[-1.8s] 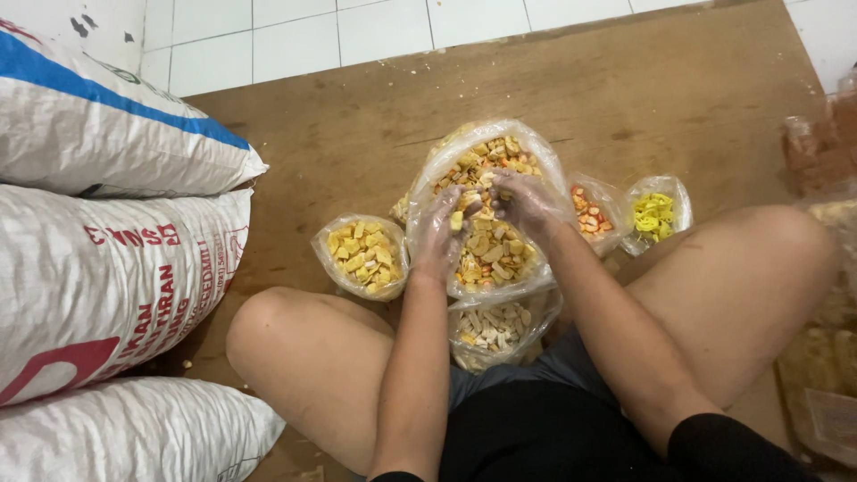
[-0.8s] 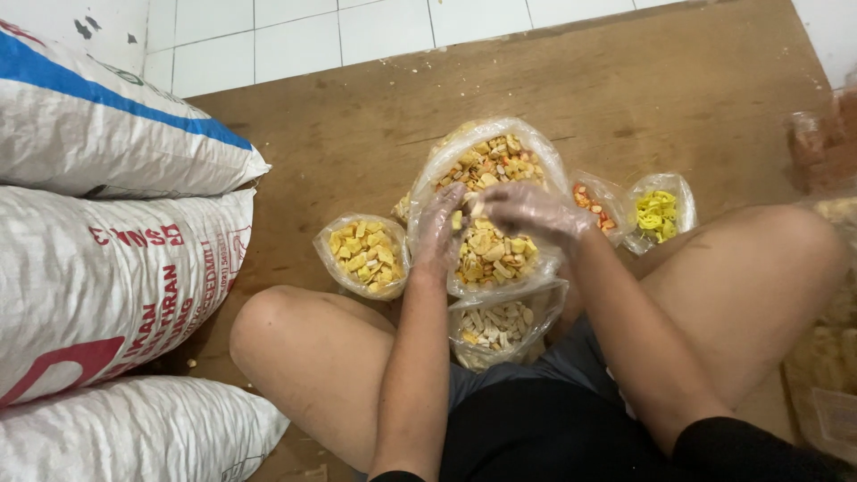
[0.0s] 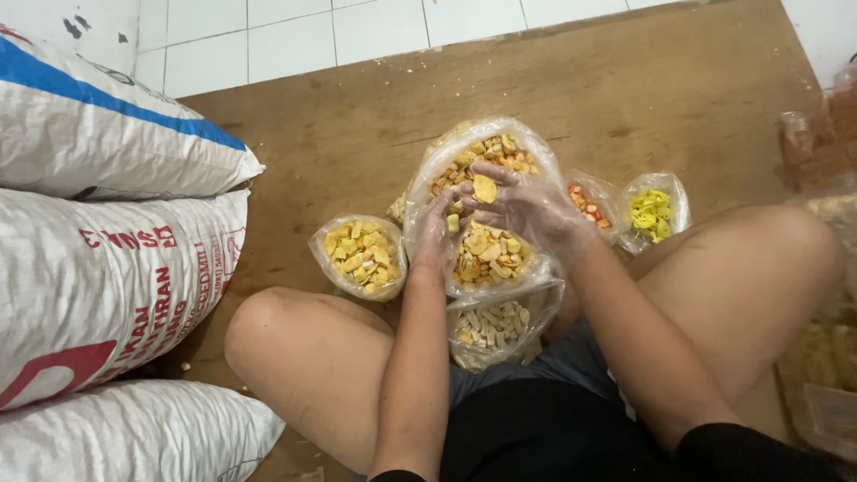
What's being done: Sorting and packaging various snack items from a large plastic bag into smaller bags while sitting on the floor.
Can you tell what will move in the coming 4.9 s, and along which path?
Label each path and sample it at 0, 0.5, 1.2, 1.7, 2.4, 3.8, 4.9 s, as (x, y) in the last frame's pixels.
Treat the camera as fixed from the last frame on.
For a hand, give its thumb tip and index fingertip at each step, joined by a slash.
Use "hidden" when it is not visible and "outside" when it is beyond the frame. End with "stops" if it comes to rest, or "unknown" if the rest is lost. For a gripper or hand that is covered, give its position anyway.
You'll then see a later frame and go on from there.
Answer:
yellow snack cube: (453, 222) (450, 222) (446, 221) (454, 221) (463, 208) hidden hidden
flat yellow chip: (485, 189) (445, 237) hidden hidden hidden hidden hidden
left hand: (451, 189)/(451, 194) (465, 225)/(455, 219) (437, 190)/(443, 184) (443, 189)/(451, 189) (456, 186)/(456, 172) (459, 238)/(454, 241) (454, 233)/(448, 220)
right hand: (495, 198)/(471, 167) (454, 243)/(434, 230) (470, 192)/(467, 170) (471, 201)/(467, 193) (450, 219)/(452, 202) (485, 244)/(486, 230) (488, 228)/(493, 220)

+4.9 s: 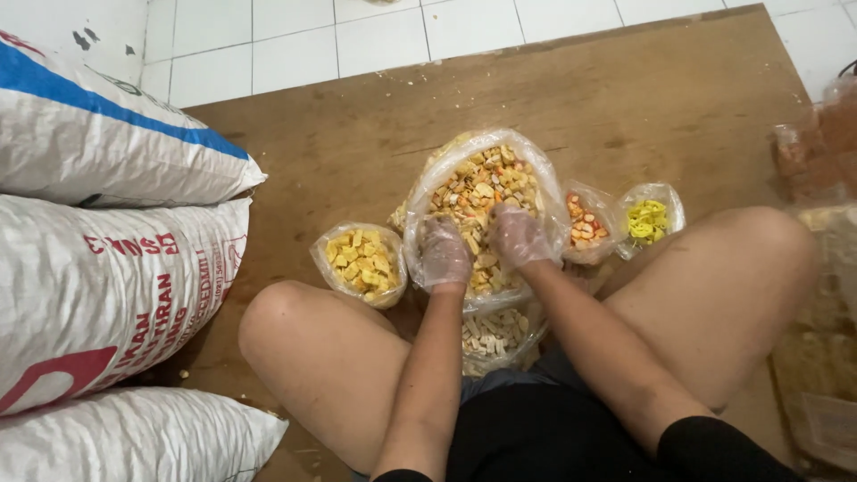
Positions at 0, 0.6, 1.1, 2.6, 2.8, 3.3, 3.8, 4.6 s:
left hand: (453, 240)/(447, 227) (471, 219)/(467, 215) (449, 196)/(458, 182) (353, 206)/(351, 200) (411, 201)/(415, 199) (474, 258)/(465, 254) (472, 218)/(469, 207) (448, 197)/(453, 191)
right hand: (487, 234)/(491, 227) (503, 192)/(499, 196) (507, 175)/(494, 173) (393, 281)/(374, 241) (429, 243)/(422, 230) (502, 234)/(510, 232) (507, 232)/(509, 231) (485, 186)/(491, 175)

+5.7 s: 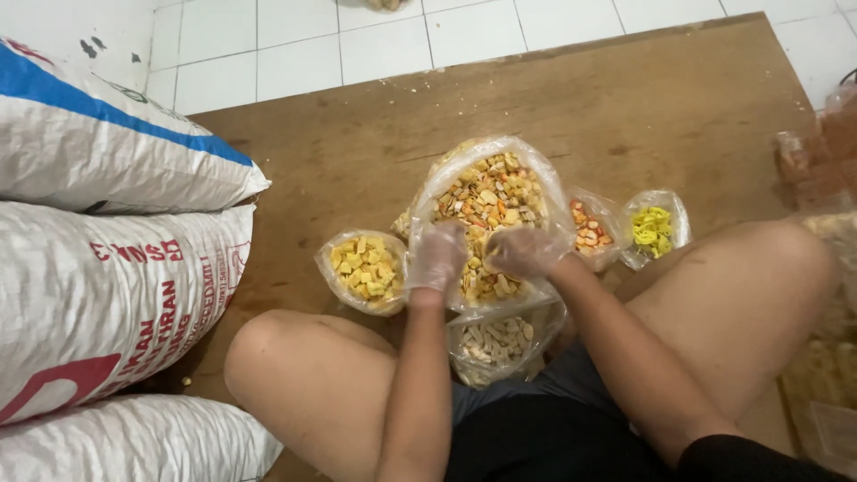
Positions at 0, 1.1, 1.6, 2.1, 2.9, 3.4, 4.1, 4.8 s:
white snack stick: hidden hidden hidden hidden (513, 250) (513, 323) hidden hidden
left hand: (467, 238)/(465, 243) (464, 265)/(459, 264) (462, 259)/(456, 266) (469, 229)/(468, 222) (504, 254)/(507, 248) (502, 310)/(500, 311) (499, 298)/(487, 297) (482, 262)/(479, 262)
right hand: (485, 274)/(485, 268) (504, 228)/(512, 228) (499, 228)/(506, 227) (501, 202)/(510, 186) (508, 185)/(513, 177) (504, 185)/(510, 176) (484, 247)/(483, 243) (466, 237)/(479, 207)

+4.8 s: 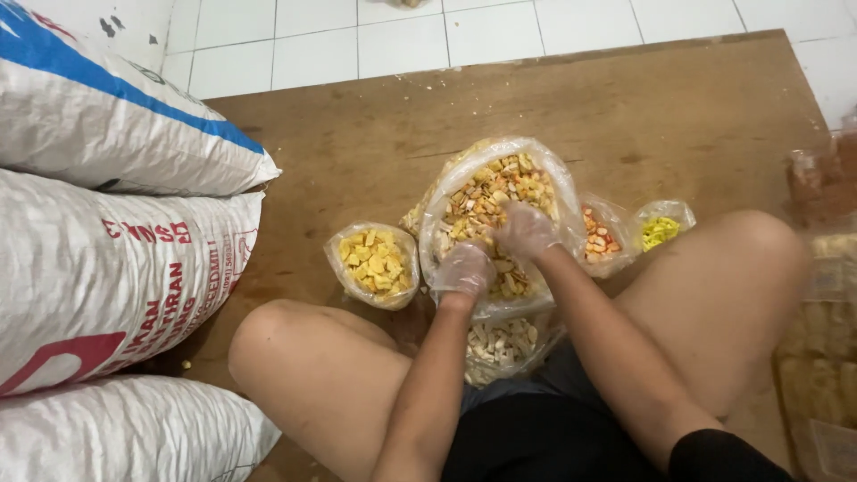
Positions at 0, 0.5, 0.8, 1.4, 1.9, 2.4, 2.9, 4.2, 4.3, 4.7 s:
left hand: (489, 264)/(487, 265) (488, 261)/(480, 262) (495, 249)/(486, 252) (471, 207)/(468, 203) (469, 204)/(464, 202) (437, 204)/(436, 204) (385, 212)/(375, 215) (487, 244)/(481, 243) (498, 227)/(490, 220) (477, 201)/(480, 182)
right hand: (477, 238)/(491, 209) (505, 242)/(511, 244) (500, 236)/(509, 238) (505, 200)/(511, 195) (499, 196)/(501, 194) (497, 194)/(498, 188) (409, 272)/(406, 264) (502, 226)/(505, 220) (503, 208)/(507, 201) (510, 189)/(509, 186)

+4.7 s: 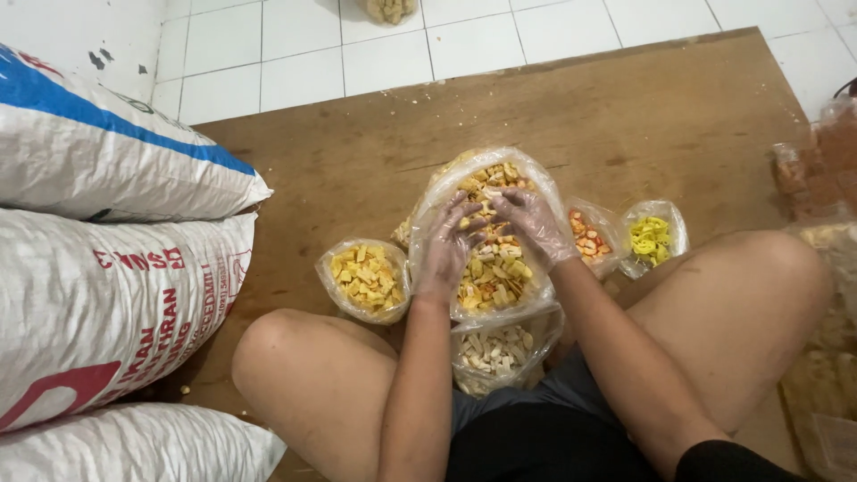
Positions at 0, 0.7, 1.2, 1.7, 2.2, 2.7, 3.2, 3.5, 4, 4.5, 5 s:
small plastic bag of yellow snack cubes: (366, 280) (366, 280) (366, 280) (366, 280) (366, 280) (366, 280) (366, 280) (366, 280) (357, 271) (343, 268) (344, 265)
yellow snack piece: hidden hidden hidden hidden hidden (505, 222) (467, 242) (445, 254) (410, 273) hidden hidden
left hand: (460, 209)/(463, 191) (431, 220)/(437, 217) (415, 238)/(384, 219) (473, 244)/(469, 242) (484, 267)/(486, 267) (469, 242)/(465, 234) (414, 233)/(416, 229) (364, 237)/(353, 244) (351, 260)/(329, 269) (345, 281)/(336, 282) (325, 267)/(316, 272)
right hand: (493, 196)/(493, 192) (495, 311)/(491, 310) (510, 269)/(524, 260) (507, 262)/(509, 253) (504, 211)/(495, 213) (500, 213)/(484, 205) (486, 345)/(477, 343) (470, 284)/(455, 278) (397, 286)/(408, 276) (370, 301)/(374, 279) (374, 307)/(380, 288)

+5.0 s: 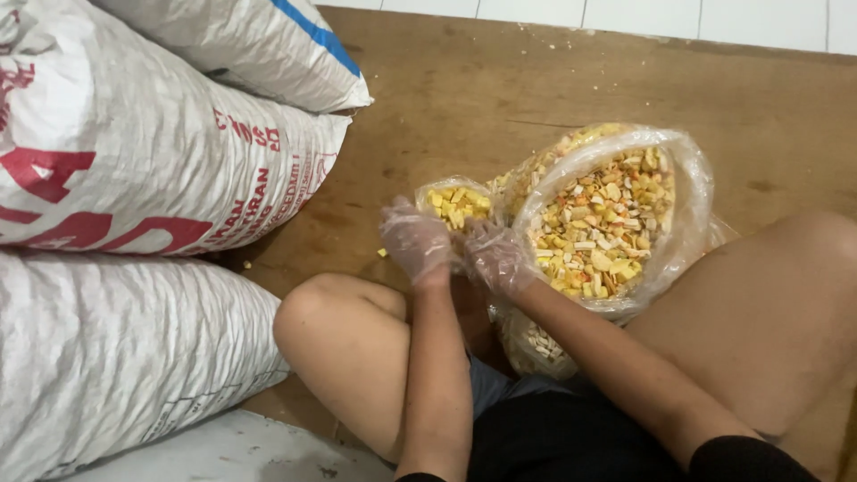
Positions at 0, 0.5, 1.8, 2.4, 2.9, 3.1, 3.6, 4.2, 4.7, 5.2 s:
small plastic bag of yellow snack cubes: (455, 214) (451, 209) (457, 216) (456, 215) (472, 225) stops
left hand: (422, 205)/(410, 207) (472, 219)/(464, 222) (474, 221)/(471, 228) (480, 210)/(462, 209) (530, 172)/(526, 172) (580, 197)/(572, 200) (574, 235)/(565, 237) (592, 210)/(585, 198) (504, 194)/(508, 181) (454, 178)/(452, 181)
right hand: (453, 261)/(465, 244) (465, 248)/(476, 244) (493, 255)/(497, 267) (490, 255)/(502, 267) (515, 248)/(519, 252) (583, 240)/(586, 233) (582, 269)/(597, 271) (620, 223)/(623, 208) (592, 207)/(585, 194) (499, 244)/(481, 217)

